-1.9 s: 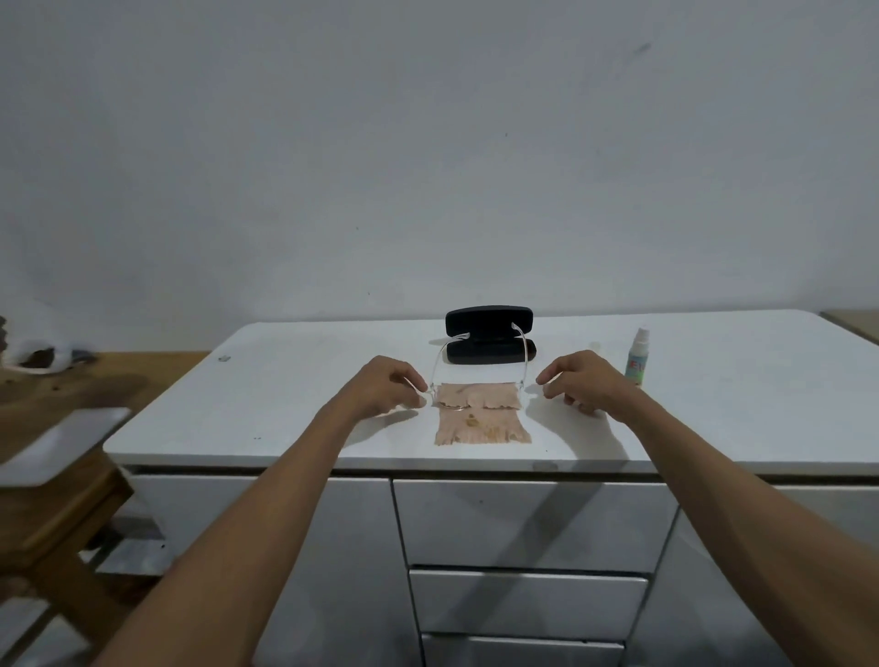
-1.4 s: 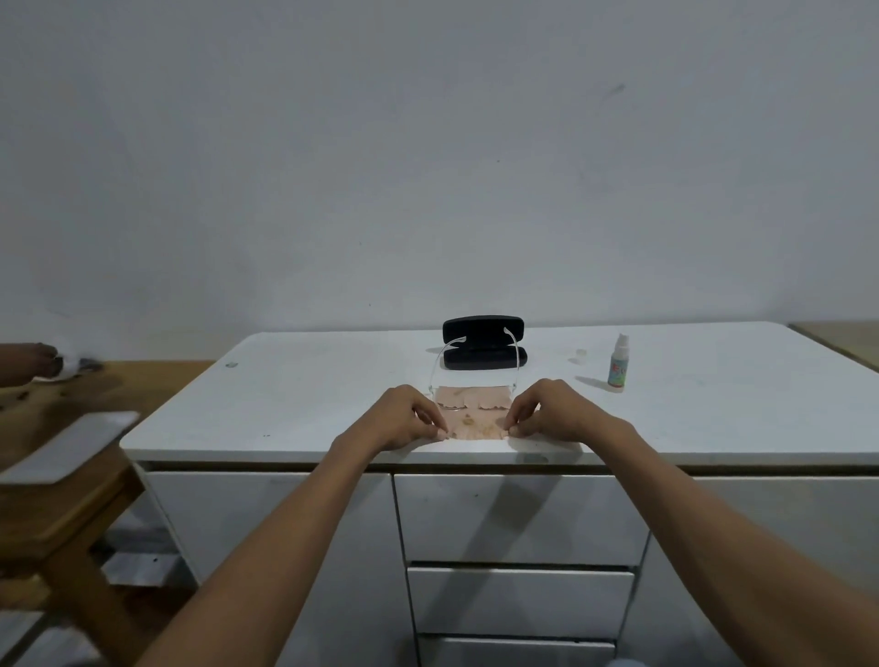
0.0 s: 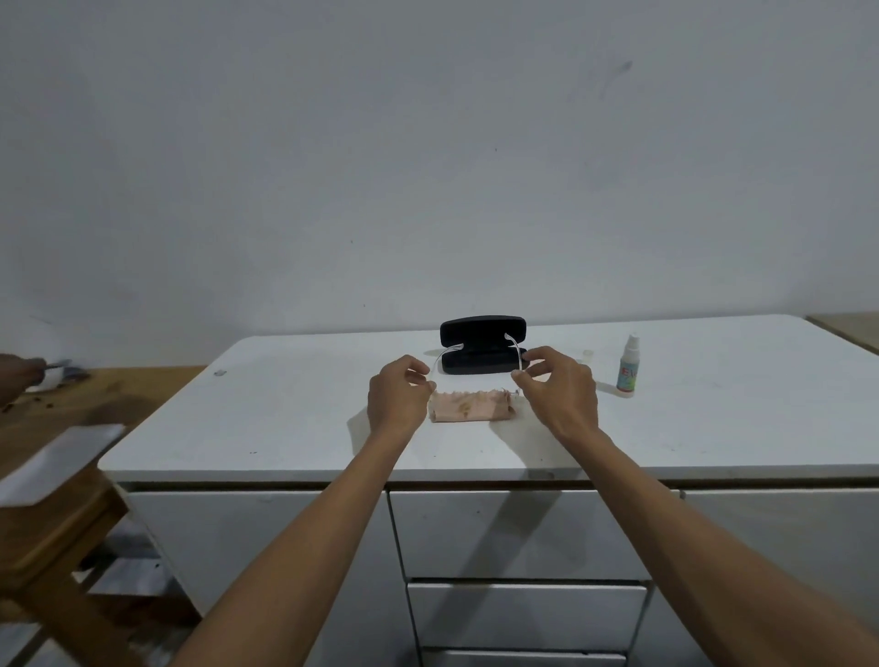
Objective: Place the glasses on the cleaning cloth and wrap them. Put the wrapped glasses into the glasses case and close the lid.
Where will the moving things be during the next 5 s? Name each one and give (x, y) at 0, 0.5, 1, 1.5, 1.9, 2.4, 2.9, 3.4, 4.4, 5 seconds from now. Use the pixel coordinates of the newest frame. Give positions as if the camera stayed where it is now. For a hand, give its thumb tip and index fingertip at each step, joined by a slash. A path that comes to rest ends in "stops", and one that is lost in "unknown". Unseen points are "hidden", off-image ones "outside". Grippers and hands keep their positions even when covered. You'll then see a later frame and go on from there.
clear-framed glasses: (475, 389) (475, 384) (470, 391) (475, 391) (474, 393) (474, 395) (474, 393) (488, 342) stops
pinkish-beige cleaning cloth: (472, 406) (472, 406) (472, 406) (472, 406) (471, 407) (472, 408) (472, 406) (484, 351) stops
left hand: (431, 385)/(429, 378) (437, 384)/(447, 376) (435, 403)/(448, 386) (463, 417)/(465, 386) (448, 422)/(460, 387) (450, 418)/(461, 388) (451, 416)/(462, 387) (463, 361)/(470, 334) (466, 358)/(461, 353) (443, 342)/(439, 340)
right hand: (518, 367)/(525, 359) (513, 362)/(509, 355) (494, 379)/(482, 378) (489, 409)/(485, 377) (497, 421)/(484, 385) (497, 415)/(487, 383) (497, 412)/(489, 380) (507, 361)/(498, 335) (500, 351)/(495, 340) (524, 321)/(524, 316)

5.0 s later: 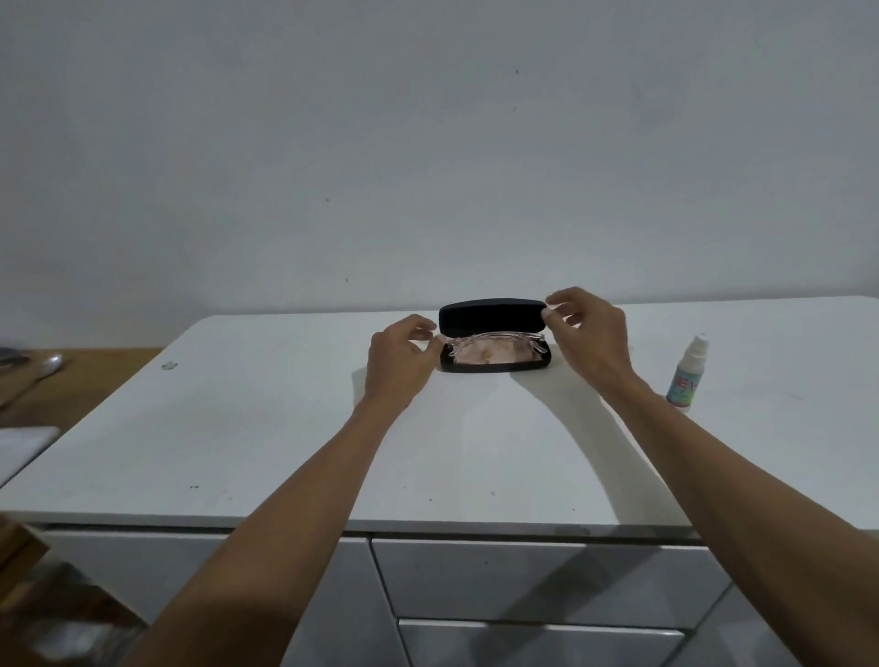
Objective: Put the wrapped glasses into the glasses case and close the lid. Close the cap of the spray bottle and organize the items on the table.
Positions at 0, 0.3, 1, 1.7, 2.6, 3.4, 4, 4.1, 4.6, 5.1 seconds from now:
black glasses case: (494, 336) (494, 336) (492, 351) (490, 342) (487, 309) stops
small clear bottle cap: (624, 353) (624, 353) (624, 353) (624, 353) (624, 353) (624, 353) (628, 353) (634, 346) (704, 314) (699, 334)
left hand: (441, 335)/(436, 331) (456, 293)/(460, 311) (454, 362)/(454, 339) (459, 362)/(451, 342) (463, 326)/(461, 308) (634, 367)/(634, 333) (618, 361)/(634, 352) (633, 360)/(644, 345) (704, 324)/(712, 304) (697, 347)/(708, 325)
right hand: (547, 309)/(546, 302) (531, 286)/(524, 301) (530, 353)/(531, 345) (520, 357)/(530, 339) (529, 319)/(513, 308) (690, 358)/(717, 332) (676, 373)/(685, 360) stops

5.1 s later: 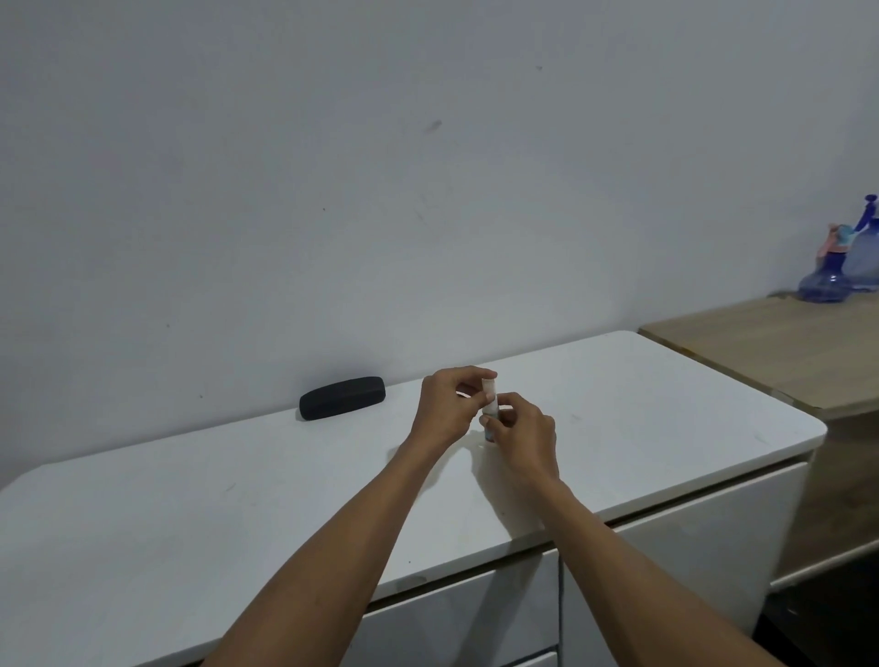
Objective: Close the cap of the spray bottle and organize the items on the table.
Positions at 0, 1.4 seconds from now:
small white spray bottle: (490, 414) (400, 370)
small clear bottle cap: (489, 386) (398, 348)
left hand: (489, 397)/(493, 379) (377, 427)/(345, 412)
right hand: (485, 415)/(487, 406) (393, 371)/(402, 361)

